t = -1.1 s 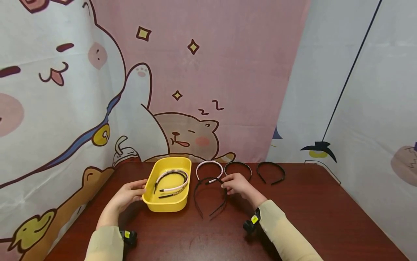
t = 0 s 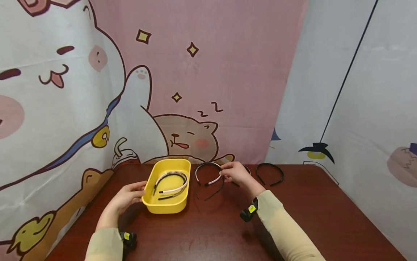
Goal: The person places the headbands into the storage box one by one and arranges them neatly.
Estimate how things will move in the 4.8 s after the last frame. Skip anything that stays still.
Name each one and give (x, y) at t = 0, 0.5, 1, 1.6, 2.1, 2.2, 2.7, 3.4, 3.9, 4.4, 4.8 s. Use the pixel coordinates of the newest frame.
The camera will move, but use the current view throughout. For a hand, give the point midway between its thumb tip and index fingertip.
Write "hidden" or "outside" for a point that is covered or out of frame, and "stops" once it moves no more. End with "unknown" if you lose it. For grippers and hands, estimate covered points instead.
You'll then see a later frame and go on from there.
black headband: (209, 181) (208, 179) (201, 173) (193, 170) (186, 170) (185, 169) (179, 168) (174, 169) (172, 170) (170, 172) (169, 173)
right hand: (225, 171) (223, 169) (218, 165) (211, 163) (203, 163) (202, 162) (197, 161) (192, 163) (189, 165) (187, 166) (186, 168)

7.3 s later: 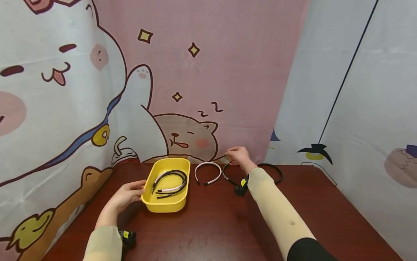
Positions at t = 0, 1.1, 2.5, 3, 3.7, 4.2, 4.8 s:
right hand: (231, 153) (271, 150) (285, 168) (285, 171) stops

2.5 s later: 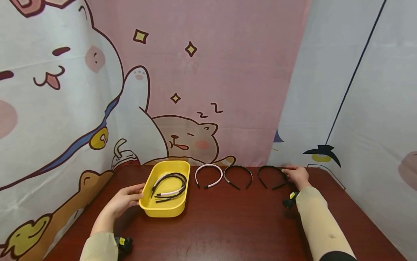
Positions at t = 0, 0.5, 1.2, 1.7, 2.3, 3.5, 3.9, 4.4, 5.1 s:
black headband: (272, 177) (271, 177) (270, 178) (270, 178) (268, 180) (262, 173) (257, 171) (250, 172) (243, 170)
right hand: (290, 170) (289, 174) (288, 177) (288, 177) (287, 176) (280, 169) (276, 167) (269, 167) (263, 164)

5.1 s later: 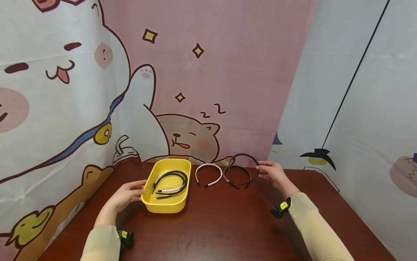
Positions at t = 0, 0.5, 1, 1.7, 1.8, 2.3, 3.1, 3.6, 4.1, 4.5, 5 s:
black headband: (244, 169) (241, 167) (236, 168) (228, 167) (226, 168) (220, 170) (208, 169) (198, 170) (187, 170) (181, 170) (175, 171)
right hand: (263, 164) (260, 163) (254, 164) (246, 163) (245, 164) (239, 166) (226, 166) (216, 166) (205, 165) (200, 164) (194, 166)

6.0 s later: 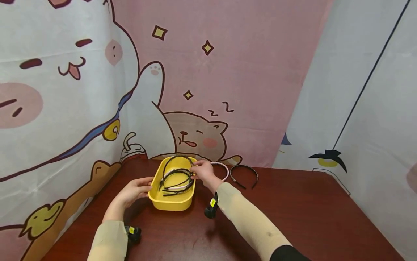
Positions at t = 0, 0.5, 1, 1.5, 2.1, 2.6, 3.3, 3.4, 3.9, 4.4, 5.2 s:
right hand: (195, 167) (193, 168) (195, 168) (201, 164) (222, 154) (239, 150) (255, 153) (256, 154) (259, 160) (258, 165) (256, 170)

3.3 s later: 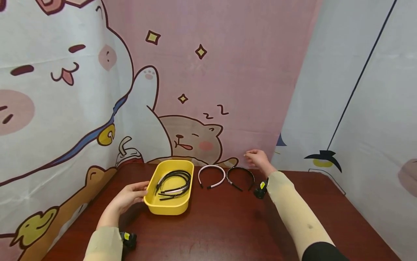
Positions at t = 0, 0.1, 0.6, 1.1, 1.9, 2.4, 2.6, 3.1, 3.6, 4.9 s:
right hand: (250, 154) (252, 155) (254, 161) (254, 166) (252, 171) (253, 174) (253, 175) (254, 177) (255, 177) (253, 172)

